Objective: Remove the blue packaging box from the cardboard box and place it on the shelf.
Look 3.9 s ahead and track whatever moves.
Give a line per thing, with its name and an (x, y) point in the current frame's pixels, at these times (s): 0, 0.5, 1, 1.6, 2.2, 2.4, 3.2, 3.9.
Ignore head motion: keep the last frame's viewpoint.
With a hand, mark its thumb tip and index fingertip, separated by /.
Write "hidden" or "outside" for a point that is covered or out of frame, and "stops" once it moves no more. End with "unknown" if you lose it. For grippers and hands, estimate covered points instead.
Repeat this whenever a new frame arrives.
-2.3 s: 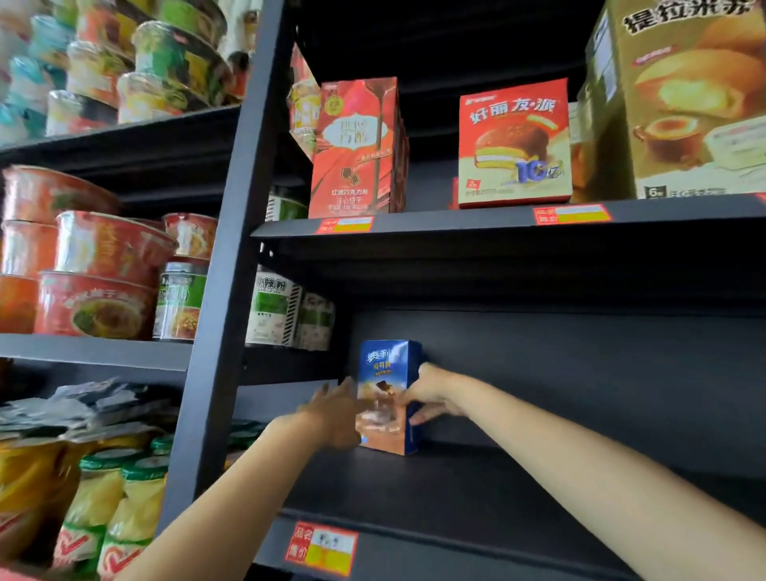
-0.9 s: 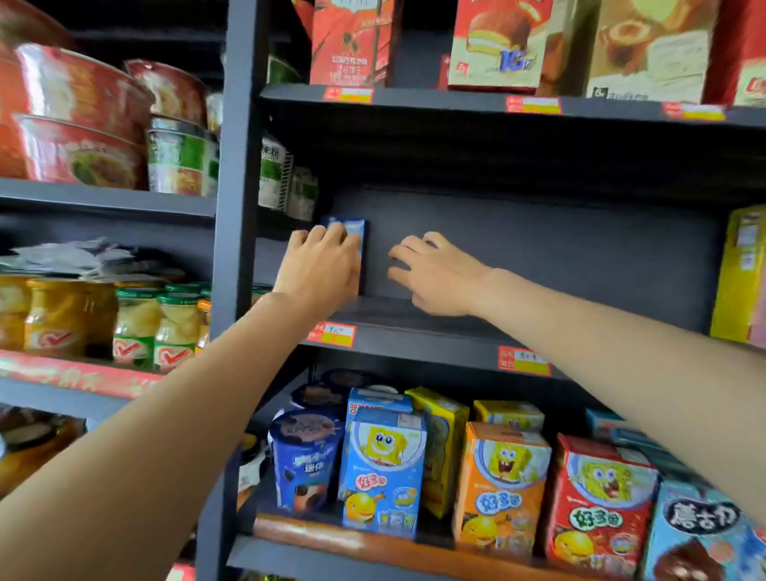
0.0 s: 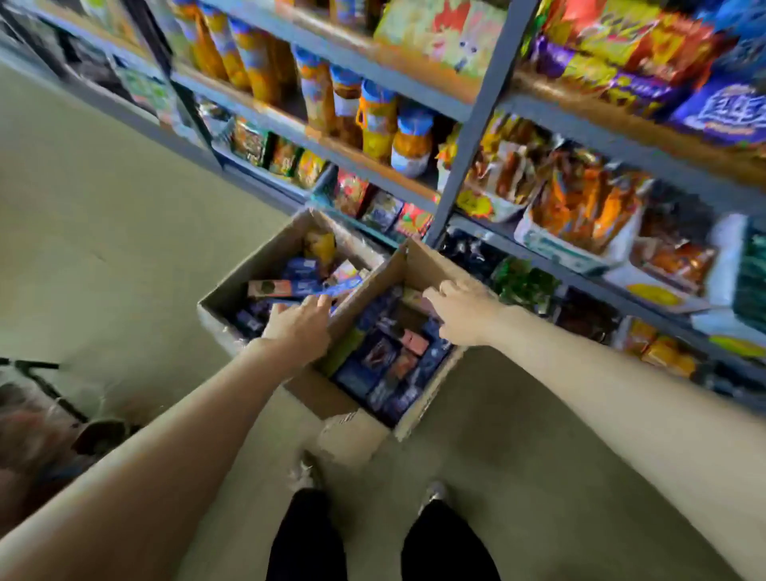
blue original Oreo box: (378, 309) (378, 309) (378, 309) (380, 316) (628, 124) hidden hidden hidden
left hand: (322, 326)/(324, 297) (258, 325)/(257, 319) (347, 355)/(353, 346) (357, 345)/(361, 333) (624, 130)/(657, 71) unknown
right hand: (442, 318)/(424, 286) (309, 319)/(312, 312) (383, 362)/(398, 344) (375, 303)/(380, 305) outside unknown

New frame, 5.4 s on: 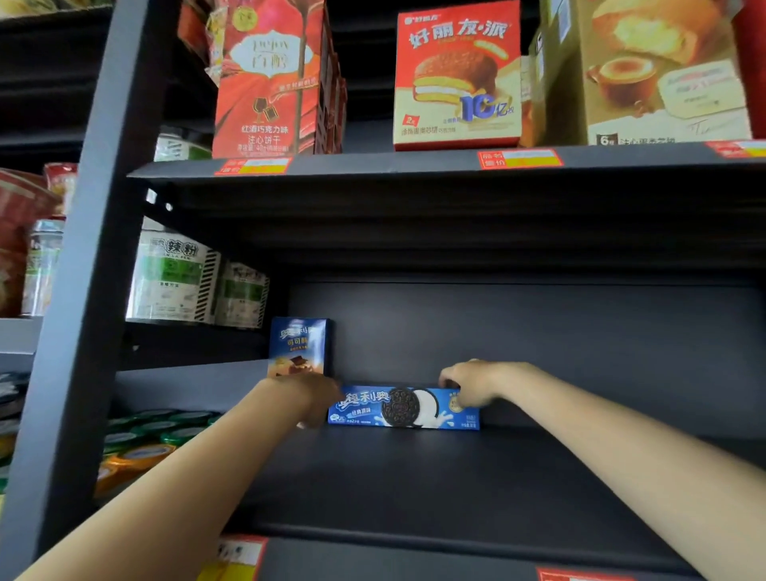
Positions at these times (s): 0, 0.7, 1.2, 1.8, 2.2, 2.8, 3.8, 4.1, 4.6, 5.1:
pink and blue strawberry Oreo box: hidden hidden hidden hidden hidden hidden hidden hidden outside (493, 376)
left hand: (302, 411)/(336, 393) (313, 407)/(345, 389) (332, 400)/(351, 391) unknown
right hand: (456, 402)/(443, 385) (464, 393)/(442, 383) (476, 396)/(441, 374) unknown

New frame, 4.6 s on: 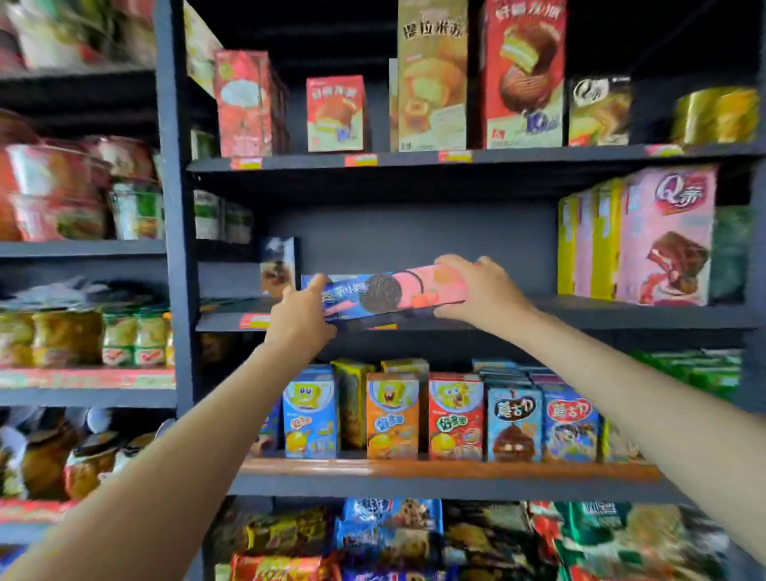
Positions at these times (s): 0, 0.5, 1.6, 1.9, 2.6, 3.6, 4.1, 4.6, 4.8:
pink and blue strawberry Oreo box: (390, 291) (352, 253) (327, 293) (308, 257) (309, 244) (332, 260) (352, 263) stops
left hand: (332, 323)/(325, 281) (308, 276)/(303, 245) (319, 288)/(322, 280) (302, 255)/(299, 249) (306, 241)/(293, 231) (330, 255)/(326, 245) (306, 274)/(304, 268) (303, 258)/(300, 260) (310, 267)/(309, 268)
right hand: (431, 312)/(433, 263) (401, 260)/(393, 233) (371, 279)/(366, 270) (371, 291)/(366, 264) (368, 282)/(368, 258) (375, 269)/(380, 253) (386, 271)/(388, 266) (383, 270)/(394, 257) (381, 271)/(386, 254)

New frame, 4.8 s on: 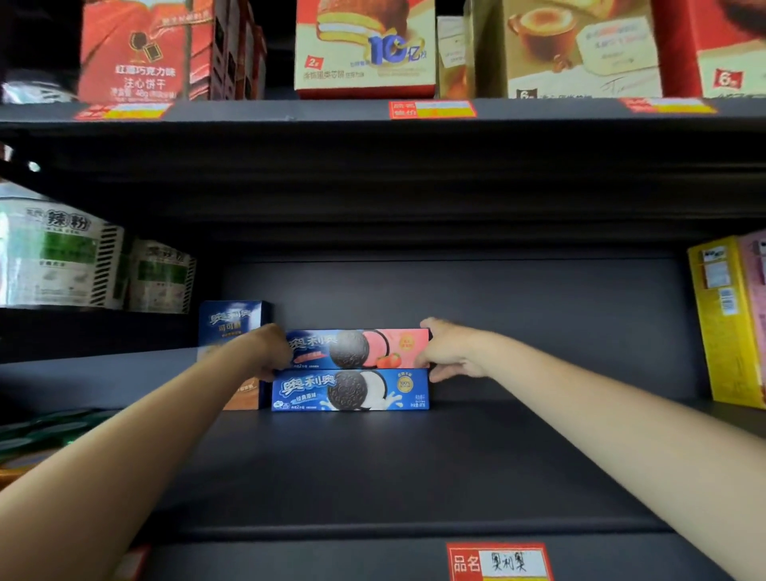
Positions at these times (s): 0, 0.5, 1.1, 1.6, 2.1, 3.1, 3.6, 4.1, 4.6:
blue original Oreo box: (349, 391) (375, 388) stops
pink and blue strawberry Oreo box: (352, 349) (376, 348) stops
left hand: (287, 356)/(285, 355) (295, 356)/(295, 347) (300, 375)/(309, 368) unknown
right hand: (415, 364)/(418, 331) (439, 354)/(437, 335) (391, 404)/(371, 385) unknown

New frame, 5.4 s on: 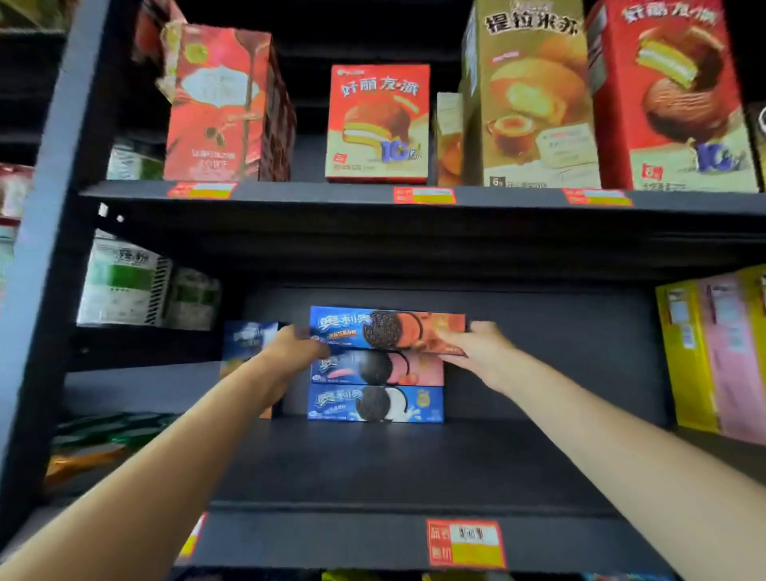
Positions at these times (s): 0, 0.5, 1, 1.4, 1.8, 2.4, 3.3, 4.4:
left hand: (323, 358)/(330, 350) (350, 381)/(336, 355) (352, 370)/(338, 358) (347, 412)/(330, 362) (321, 393)/(337, 341) (340, 396)/(351, 352) (369, 395)/(368, 352) unknown
right hand: (435, 336)/(436, 334) (428, 341)/(440, 340) (457, 350)/(468, 335) (505, 407)/(487, 378) (455, 381)/(435, 348) (418, 364)/(428, 349) (423, 382)/(420, 356) unknown

